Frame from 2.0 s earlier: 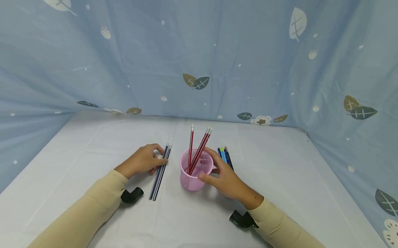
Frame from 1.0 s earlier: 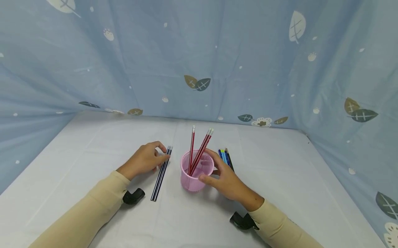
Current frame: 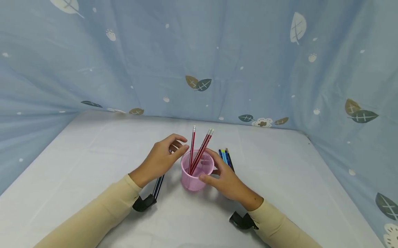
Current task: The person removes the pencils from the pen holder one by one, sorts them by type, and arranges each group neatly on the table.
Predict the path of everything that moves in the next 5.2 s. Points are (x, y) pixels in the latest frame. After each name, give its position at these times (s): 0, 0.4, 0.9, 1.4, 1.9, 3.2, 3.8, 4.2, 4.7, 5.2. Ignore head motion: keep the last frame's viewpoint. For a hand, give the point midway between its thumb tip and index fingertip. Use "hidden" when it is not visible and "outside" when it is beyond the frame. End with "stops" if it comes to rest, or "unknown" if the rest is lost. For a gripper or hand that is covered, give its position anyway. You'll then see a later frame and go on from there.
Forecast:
red pencil with eraser: (192, 151) (192, 151) (192, 150) (192, 150) (191, 149) (181, 140) (176, 137) (175, 142) (172, 148) (167, 156)
left hand: (187, 145) (192, 147) (192, 150) (192, 150) (192, 151) (183, 135) (176, 127) (177, 128) (175, 134) (169, 144)

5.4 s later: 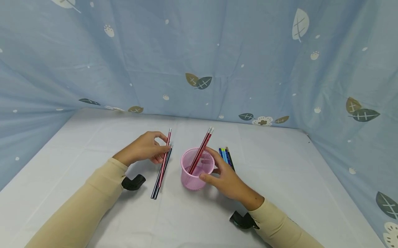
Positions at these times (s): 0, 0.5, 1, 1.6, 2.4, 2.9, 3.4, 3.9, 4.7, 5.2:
red pencil with eraser: (165, 159) (160, 166) (157, 169) (157, 170) (153, 183) stops
left hand: (167, 147) (162, 156) (162, 159) (161, 156) (180, 139) (191, 146) (195, 151) (196, 152) stops

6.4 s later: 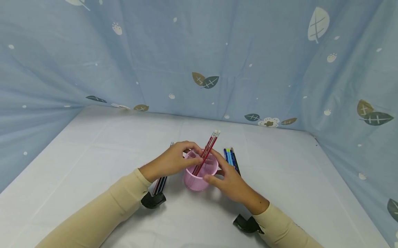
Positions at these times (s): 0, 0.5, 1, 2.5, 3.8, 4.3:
red pencil with eraser: (204, 153) (201, 151) (195, 136) (171, 146) (162, 164) (160, 166)
left hand: (201, 161) (200, 155) (194, 139) (169, 129) (167, 149) (166, 152)

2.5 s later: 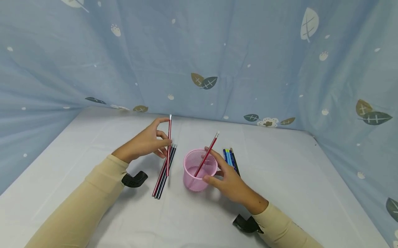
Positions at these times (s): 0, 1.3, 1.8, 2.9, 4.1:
red pencil with eraser: (169, 147) (160, 165) (159, 167) (166, 150) (166, 150)
left hand: (168, 130) (166, 150) (165, 153) (174, 144) (194, 154)

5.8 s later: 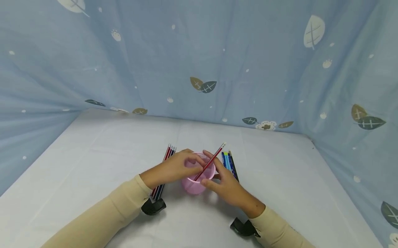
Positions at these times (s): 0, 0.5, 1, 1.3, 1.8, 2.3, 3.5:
red pencil with eraser: (210, 162) (212, 169) (212, 170) (212, 171) (208, 161) (201, 141) (153, 164)
left hand: (202, 171) (203, 175) (203, 178) (202, 180) (202, 170) (197, 150) (154, 161)

